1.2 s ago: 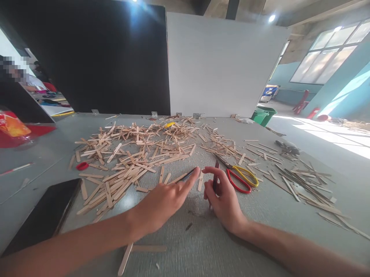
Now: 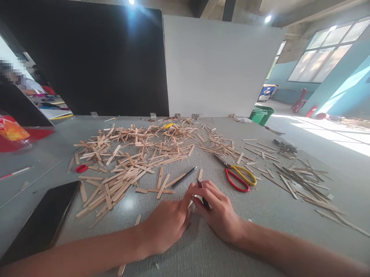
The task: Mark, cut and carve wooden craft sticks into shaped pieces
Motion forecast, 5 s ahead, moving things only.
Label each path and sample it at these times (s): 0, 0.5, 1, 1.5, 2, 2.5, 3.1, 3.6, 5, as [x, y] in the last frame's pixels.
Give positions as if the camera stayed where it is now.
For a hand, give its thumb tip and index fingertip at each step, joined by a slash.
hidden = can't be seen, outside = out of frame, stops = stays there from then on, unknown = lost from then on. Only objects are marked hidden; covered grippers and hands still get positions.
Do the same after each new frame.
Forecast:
dark red craft knife: [204, 195] [204, 197] [202, 197] [202, 198] [202, 198] [202, 196] [201, 197] [200, 195] [202, 186]
left hand: [188, 210]/[198, 187] [188, 210]/[197, 188] [188, 210]/[196, 200] [188, 209]/[195, 203] [188, 209]/[196, 199] [188, 210]/[196, 199] [188, 211]/[194, 201] [185, 218]/[194, 203] [203, 146]/[203, 142]
right hand: [197, 197]/[189, 197] [196, 198]/[188, 199] [195, 198]/[188, 200] [195, 200]/[187, 199] [195, 200]/[186, 199] [195, 199]/[186, 198] [194, 199]/[187, 199] [194, 198]/[186, 195] [199, 190]/[190, 187]

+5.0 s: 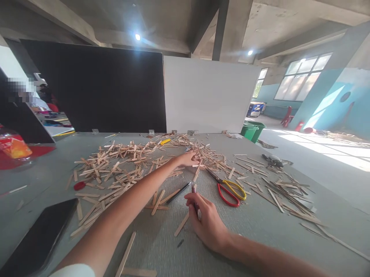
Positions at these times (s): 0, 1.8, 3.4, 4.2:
left hand: [198, 162]/[198, 158] [127, 142]/[124, 127] [196, 206]/[229, 206] outside

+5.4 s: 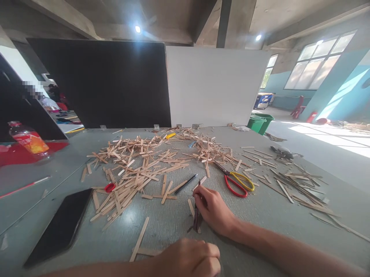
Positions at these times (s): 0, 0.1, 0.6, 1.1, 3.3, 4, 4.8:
dark red craft knife: [197, 211] [196, 210] [197, 211] [196, 212] [200, 209] [196, 200] [192, 192]
left hand: outside/[217, 275] [214, 275]/[218, 274] [211, 268]/[221, 270] [211, 268]/[224, 263] unknown
right hand: [196, 195]/[194, 200] [196, 195]/[194, 201] [196, 197]/[193, 202] [195, 197]/[194, 203] [198, 194]/[193, 195] [199, 192]/[193, 188] [202, 192]/[195, 178]

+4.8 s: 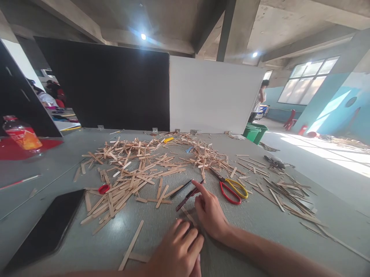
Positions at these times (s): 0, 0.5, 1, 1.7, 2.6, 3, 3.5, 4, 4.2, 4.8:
dark red craft knife: [188, 197] [188, 202] [188, 201] [187, 201] [183, 193] [187, 195] [200, 184] [211, 175] stops
black pen: [182, 189] [182, 189] [182, 189] [182, 189] [182, 189] [182, 189] [182, 189] [182, 189] [182, 189] [194, 186]
short wooden craft stick: [190, 219] [193, 221] [197, 225] [197, 225] [197, 225] [197, 225] [196, 224] [193, 220] [191, 217] [187, 213]
left hand: [195, 251]/[203, 241] [198, 256]/[205, 252] [206, 263]/[212, 264] [208, 265]/[216, 258] [201, 265]/[214, 258] [202, 264]/[213, 260] [197, 249]/[200, 233] [197, 251]/[195, 228] [198, 251]/[198, 227] [197, 251]/[196, 224]

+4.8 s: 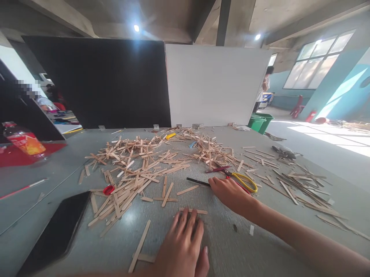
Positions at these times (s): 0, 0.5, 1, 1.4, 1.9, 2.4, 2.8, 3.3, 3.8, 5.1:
black pen: [199, 182] [221, 185] [225, 196] [222, 198] [223, 200] [222, 201] [222, 200] [222, 200] [222, 200] [225, 195]
left hand: [207, 250]/[204, 222] [193, 236]/[197, 213] [202, 238]/[198, 216] [204, 239]/[203, 219] [209, 247]/[208, 238] [206, 241]/[203, 222] [207, 244]/[206, 229] stops
right hand: [223, 188]/[213, 191] [211, 188]/[211, 191] [199, 201]/[206, 205] [198, 204]/[208, 211] [198, 206]/[209, 211] [198, 207]/[209, 213] [197, 207]/[208, 213] [198, 206]/[208, 212] [197, 206]/[208, 212] [200, 200]/[211, 207]

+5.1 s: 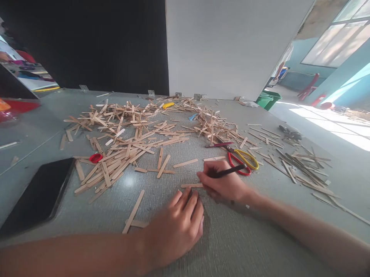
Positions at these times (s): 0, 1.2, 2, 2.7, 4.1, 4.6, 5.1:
right hand: [198, 174]/[209, 182] [194, 181]/[207, 187] [196, 181]/[207, 187] [196, 181]/[207, 187] [198, 180]/[207, 185] [197, 180]/[207, 185] [196, 176]/[206, 185]

